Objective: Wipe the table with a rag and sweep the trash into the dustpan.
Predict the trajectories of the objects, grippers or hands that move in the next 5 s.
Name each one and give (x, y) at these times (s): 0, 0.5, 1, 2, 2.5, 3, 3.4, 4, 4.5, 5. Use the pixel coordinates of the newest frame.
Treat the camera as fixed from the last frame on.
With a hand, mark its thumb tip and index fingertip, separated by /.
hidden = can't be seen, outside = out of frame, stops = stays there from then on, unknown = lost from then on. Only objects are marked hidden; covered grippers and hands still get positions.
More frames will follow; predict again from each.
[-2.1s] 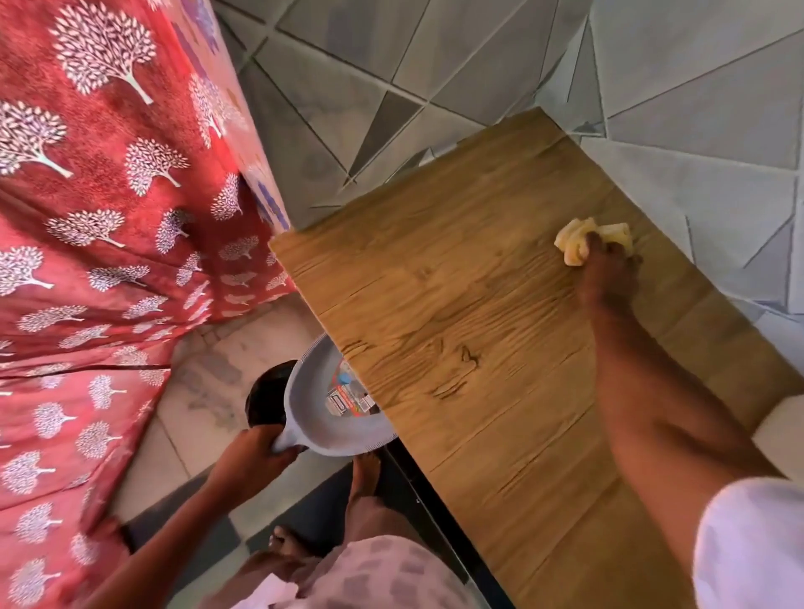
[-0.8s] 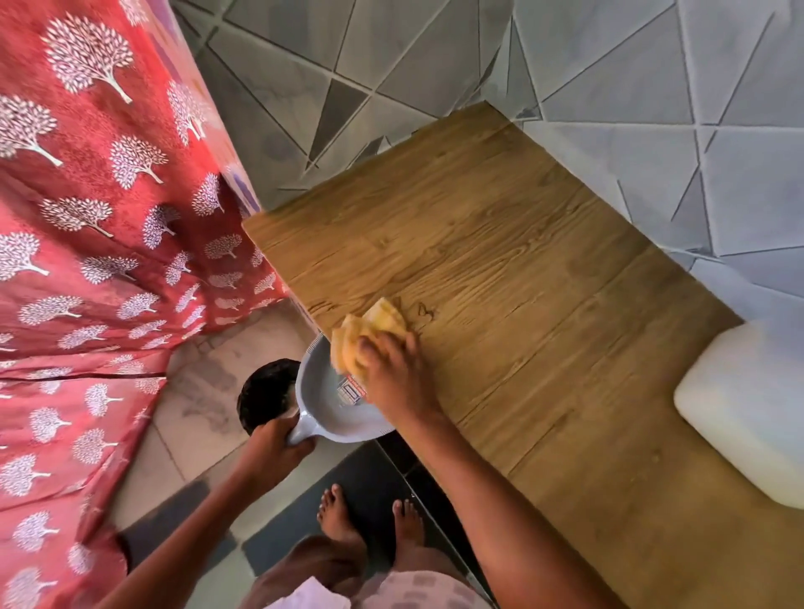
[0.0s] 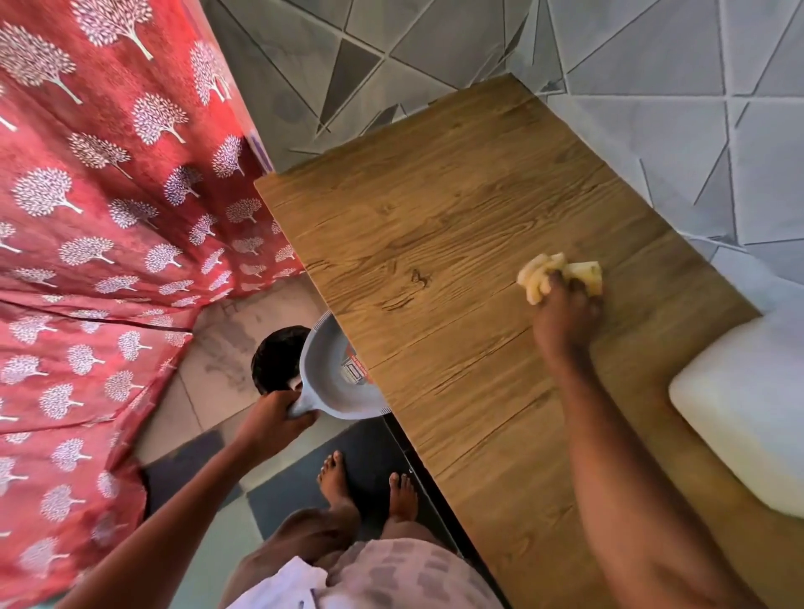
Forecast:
yellow rag: (557, 275) (380, 360) (622, 304) (588, 333) (517, 385) (420, 493) (672, 441) outside outside outside
grey plastic dustpan: (339, 374) (345, 386) (354, 403) (377, 441) (383, 470) (397, 511) (434, 545) outside outside outside
left hand: (312, 416)/(301, 421) (320, 431)/(311, 435) (330, 447)/(322, 456) (348, 489)/(336, 502) (349, 527)/(333, 542) (376, 552)/(355, 570) (404, 599)/(390, 600) outside outside outside
right hand: (546, 305)/(555, 289) (406, 354)/(388, 325) (623, 334)/(622, 319) (581, 367)/(581, 350) (543, 418)/(534, 383) (446, 535)/(425, 493) (694, 480)/(696, 444) outside/(611, 577) outside outside

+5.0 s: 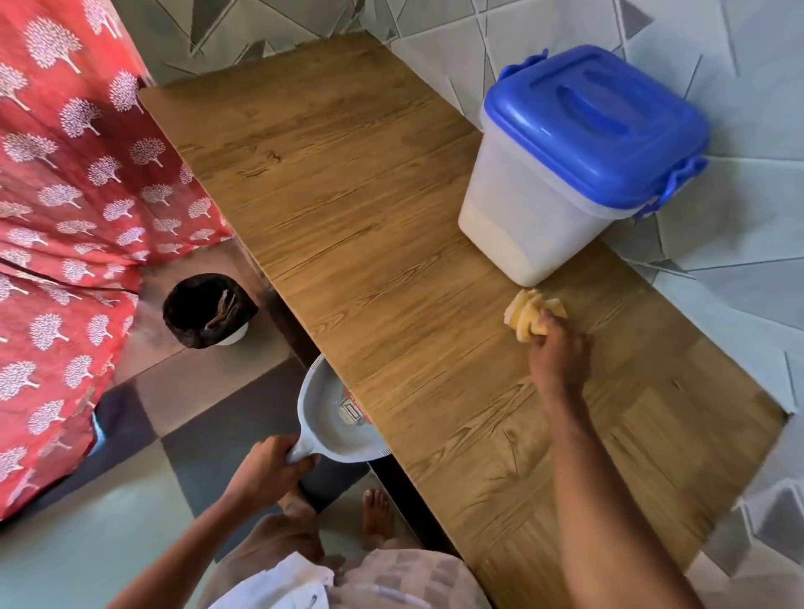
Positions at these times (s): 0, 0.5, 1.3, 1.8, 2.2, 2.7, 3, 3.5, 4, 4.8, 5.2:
yellow rag: (531, 314) (403, 384) (490, 362) (541, 370) (575, 371) (417, 451) (566, 443) (450, 419) (311, 416) (168, 249) (176, 244)
grey plastic dustpan: (337, 417) (354, 427) (349, 434) (349, 442) (351, 441) (354, 448) (363, 448) (368, 452) (329, 449) (190, 317) (179, 305)
left hand: (313, 460)/(299, 472) (335, 479)/(322, 491) (349, 489)/(334, 501) (352, 497)/(341, 507) (352, 497)/(338, 511) (359, 504)/(350, 519) (358, 506)/(348, 519) (354, 509)/(343, 519) (304, 490)/(291, 491) (105, 325)/(107, 326) (131, 301)/(132, 290)
right hand: (537, 344)/(538, 319) (434, 402)/(413, 371) (517, 380)/(505, 357) (534, 407)/(538, 382) (588, 401)/(585, 375) (439, 482)/(425, 449) (546, 482)/(566, 447) (475, 451)/(472, 415) (336, 420)/(320, 396) (176, 253)/(172, 230) (185, 243)/(178, 232)

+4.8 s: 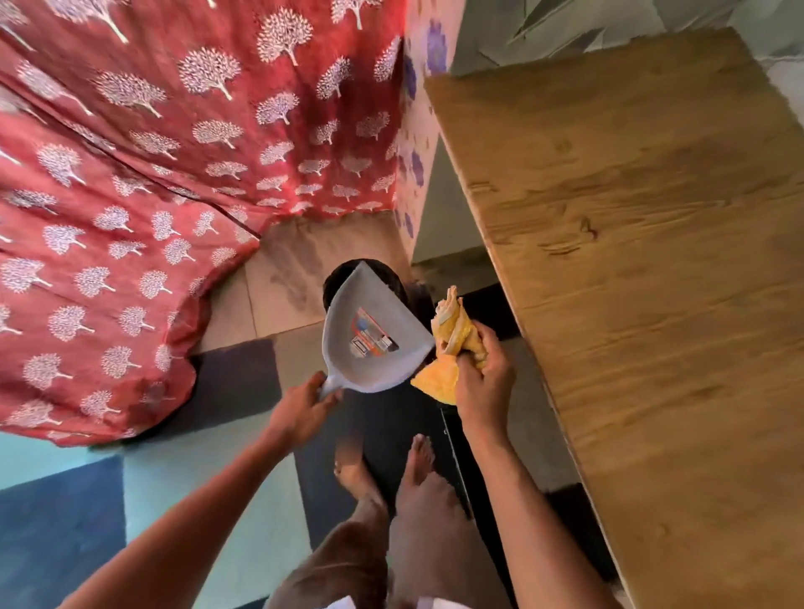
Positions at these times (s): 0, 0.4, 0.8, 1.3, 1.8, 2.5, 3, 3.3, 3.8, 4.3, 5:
yellow rag: (450, 348) (399, 273) (395, 283) (396, 278) (401, 295) (380, 275) (361, 185) (418, 165) (557, 183) (574, 175) (590, 178)
grey plastic dustpan: (371, 337) (342, 289) (348, 289) (356, 287) (380, 321) (367, 300) stops
left hand: (339, 394)/(336, 388) (329, 315)/(329, 298) (335, 306)/(333, 293) (332, 306)/(333, 298) (335, 316)/(339, 311) (337, 283)/(338, 281) (348, 185)/(362, 194) (405, 172)/(411, 173) (545, 168)/(537, 155) (549, 167)/(574, 119) (595, 164)/(613, 158)
right hand: (460, 359)/(460, 324) (409, 276)/(403, 259) (403, 284)/(395, 270) (403, 278)/(396, 265) (405, 297)/(402, 281) (386, 279)/(382, 262) (366, 202)/(371, 179) (451, 183)/(465, 165) (581, 196)/(592, 203) (585, 202)/(613, 181) (610, 202)/(614, 202)

